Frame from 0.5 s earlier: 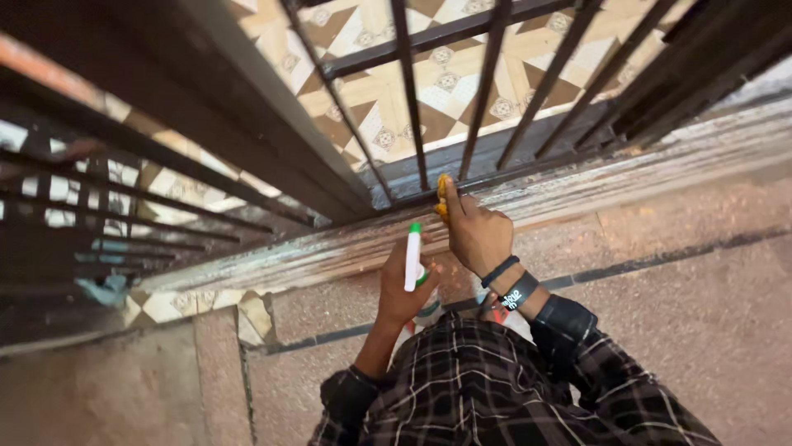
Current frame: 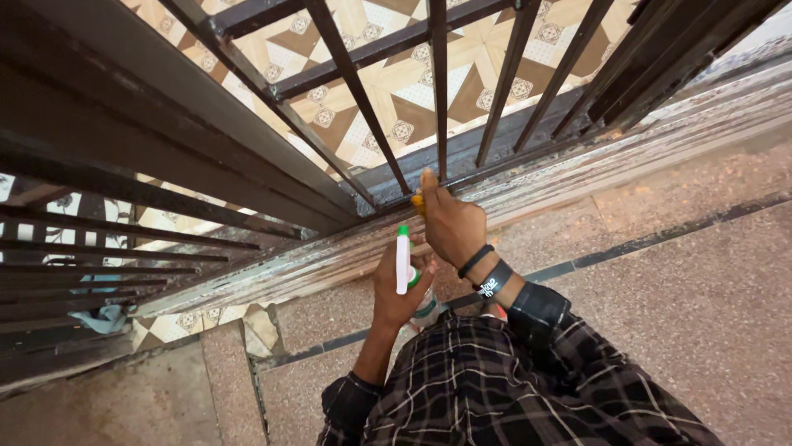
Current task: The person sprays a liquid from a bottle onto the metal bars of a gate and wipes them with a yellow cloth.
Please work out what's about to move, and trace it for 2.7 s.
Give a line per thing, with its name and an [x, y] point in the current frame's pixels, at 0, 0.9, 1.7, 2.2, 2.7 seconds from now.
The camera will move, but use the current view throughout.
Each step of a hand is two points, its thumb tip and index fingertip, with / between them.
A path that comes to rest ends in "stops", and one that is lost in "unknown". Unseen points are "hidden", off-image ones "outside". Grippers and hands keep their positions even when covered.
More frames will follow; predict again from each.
yellow cloth: [423, 191] [458, 174] [468, 171] [472, 183] [494, 171]
right hand: [433, 209]/[430, 168] [442, 205]/[470, 155] [473, 179]/[475, 161] [475, 189]/[477, 175] [501, 174]/[501, 148]

